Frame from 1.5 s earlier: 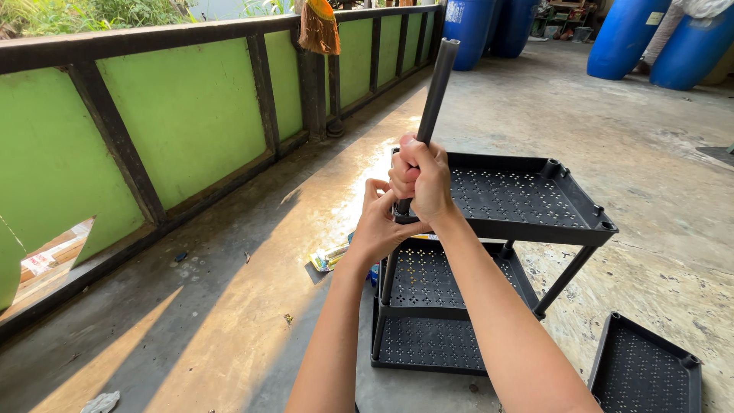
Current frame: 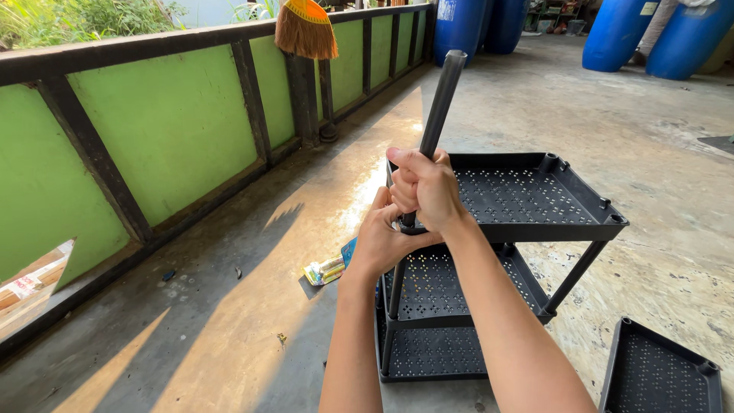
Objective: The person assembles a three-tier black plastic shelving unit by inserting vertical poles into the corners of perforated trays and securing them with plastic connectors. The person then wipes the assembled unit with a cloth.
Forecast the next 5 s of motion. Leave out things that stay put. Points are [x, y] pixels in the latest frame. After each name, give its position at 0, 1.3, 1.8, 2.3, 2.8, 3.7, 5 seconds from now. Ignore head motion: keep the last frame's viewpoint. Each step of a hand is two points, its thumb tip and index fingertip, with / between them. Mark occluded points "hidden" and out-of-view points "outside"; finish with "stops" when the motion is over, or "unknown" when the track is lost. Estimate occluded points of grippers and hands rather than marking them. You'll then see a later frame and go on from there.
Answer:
black plastic pole: [432, 135] [389, 135] stops
black plastic pole: hidden hidden outside [354, 379] [472, 248] [714, 160] [674, 157]
left hand: [439, 240]/[424, 217] [353, 401]/[340, 389] outside [356, 375]/[335, 367] [474, 289]/[473, 278] [597, 251]/[580, 242] [606, 250]/[588, 254]
right hand: [394, 148]/[429, 182] [341, 352]/[344, 334] [354, 404]/[355, 393] [360, 366]/[355, 395] [483, 277]/[462, 293] [687, 158]/[679, 180] [637, 172]/[624, 196]

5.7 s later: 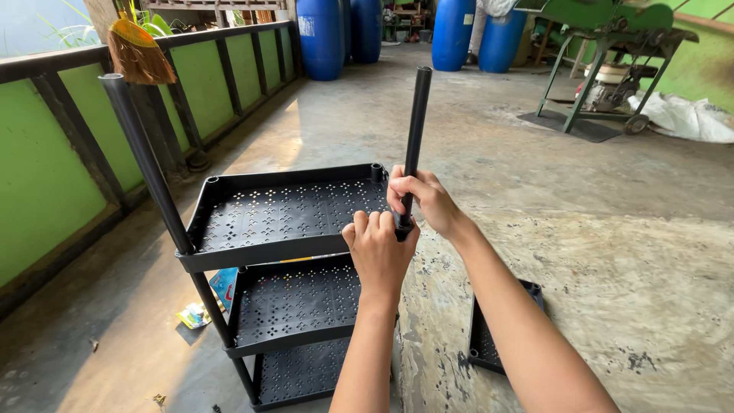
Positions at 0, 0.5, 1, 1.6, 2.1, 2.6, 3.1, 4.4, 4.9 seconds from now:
black plastic pole: [415, 143] [409, 143] [413, 143] [406, 145] [407, 134] [435, 174] stops
black plastic pole: hidden hidden hidden hidden hidden hidden hidden [244, 408] [280, 251]
black plastic pole: hidden hidden hidden hidden hidden hidden hidden outside [281, 297]
left hand: [409, 222]/[393, 230] [412, 222]/[392, 233] [409, 223]/[392, 233] [406, 198]/[392, 187] [410, 198]/[398, 193] [371, 240]/[363, 218] outside outside [308, 344]/[259, 328]
right hand: [392, 176]/[399, 190] [383, 131]/[405, 170] [382, 147]/[418, 172] [384, 128]/[391, 156] [381, 115]/[400, 150] [370, 147]/[416, 128] outside/[218, 402] outside [266, 249]/[275, 264]

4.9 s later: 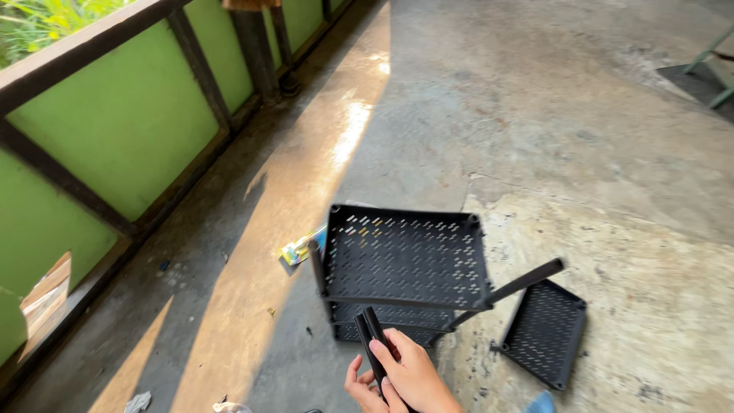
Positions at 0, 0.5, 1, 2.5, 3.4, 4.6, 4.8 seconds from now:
black plastic pole: [380, 338] [525, 263] [527, 185] [512, 215] [498, 215] [501, 199] [493, 192]
black plastic pole: [373, 356] [472, 302] [469, 221] [448, 252] [449, 257] [433, 211] [421, 202]
left hand: [383, 378]/[353, 358] [483, 295]/[481, 273] [508, 234]/[494, 223] [488, 252]/[464, 229] [472, 257]/[462, 232] [456, 214]/[446, 198] [433, 211]/[438, 198]
right hand: [372, 341]/[374, 343] [507, 227]/[491, 227] [510, 170]/[511, 191] [486, 207]/[495, 227] [484, 204]/[480, 222] [477, 182]/[481, 192] [494, 149]/[491, 153]

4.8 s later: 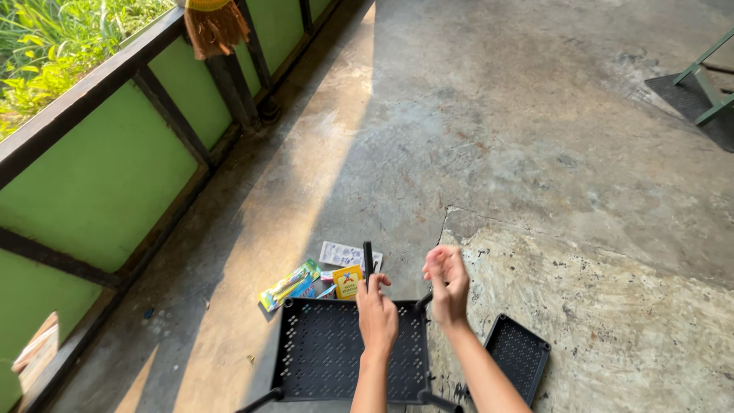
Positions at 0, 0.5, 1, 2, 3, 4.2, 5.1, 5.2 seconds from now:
black plastic pole: [370, 287] [334, 303] [349, 269] [314, 273] [301, 291] [300, 284] [286, 293] [286, 293]
left hand: [381, 297]/[386, 283] [343, 309]/[343, 308] [318, 304]/[307, 290] [303, 306]/[299, 295] [305, 311]/[302, 301] [297, 310]/[290, 291] [456, 320]/[455, 293] [506, 341]/[506, 314]
right hand: [431, 258]/[430, 257] [332, 294]/[328, 294] [341, 256]/[343, 259] [309, 253]/[314, 279] [286, 285]/[296, 304] [283, 283]/[288, 292] [472, 300]/[476, 277] [526, 320]/[526, 298]

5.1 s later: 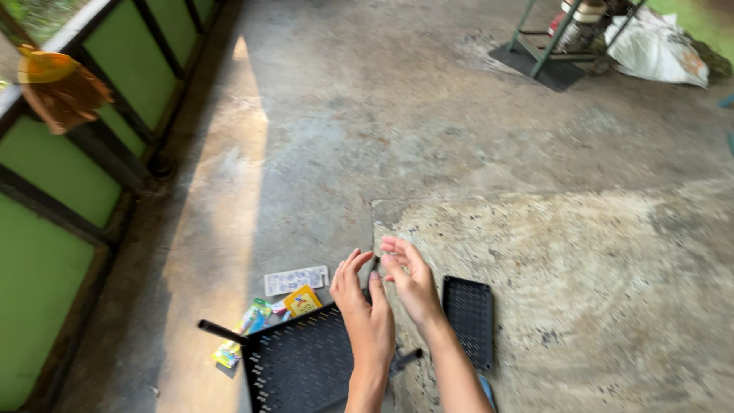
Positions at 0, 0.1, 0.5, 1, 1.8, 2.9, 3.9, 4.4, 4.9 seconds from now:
black perforated tray: [467, 321] [467, 321] [467, 321] [467, 321] [450, 315] [450, 213] [344, 324] [340, 333] [329, 340]
left hand: [376, 275]/[368, 254] [419, 276]/[413, 255] [478, 288]/[473, 275] [444, 332]/[435, 324] [434, 353]/[422, 349] [460, 280]/[439, 282] [178, 353]/[193, 348] [218, 339]/[230, 338] [218, 366]/[230, 354]
right hand: [386, 255]/[384, 237] [431, 255]/[427, 239] [505, 275]/[502, 268] [484, 319]/[486, 313] [481, 338]/[483, 326] [498, 205]/[498, 197] [355, 260]/[353, 254] [347, 272]/[346, 264] [226, 306]/[244, 301]

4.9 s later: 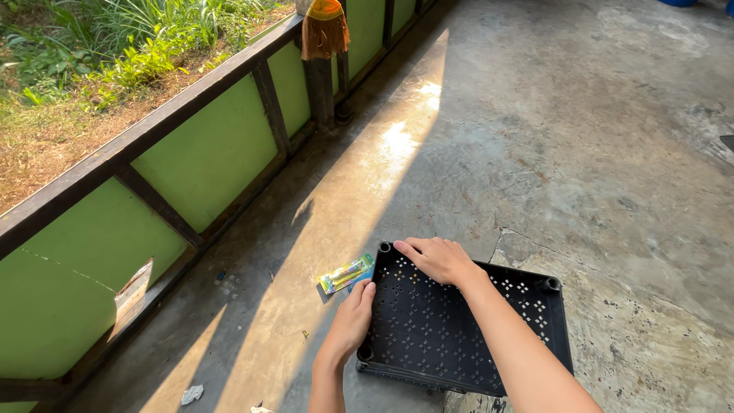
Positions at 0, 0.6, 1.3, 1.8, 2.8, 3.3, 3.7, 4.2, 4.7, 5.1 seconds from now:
black perforated tray: [461, 321] [467, 324] [478, 322] [475, 320] [499, 318] [490, 319] [494, 320] [492, 324] [483, 325] [480, 323]
left hand: [368, 285]/[373, 283] [379, 239]/[393, 247] [389, 266]/[386, 248] [385, 261]/[385, 247] [389, 267]/[388, 254] [391, 267]/[391, 253] [391, 267]/[391, 252] [384, 258]/[397, 253] [382, 246]/[391, 258] [382, 245]/[390, 259]
right hand: [398, 244]/[403, 250] [396, 245]/[401, 246] [397, 241]/[406, 248] [402, 243]/[408, 248] [406, 237]/[415, 240] [409, 240]/[415, 244] [409, 240]/[417, 247] [404, 234]/[416, 245] [407, 234]/[418, 256] [404, 233]/[415, 251]

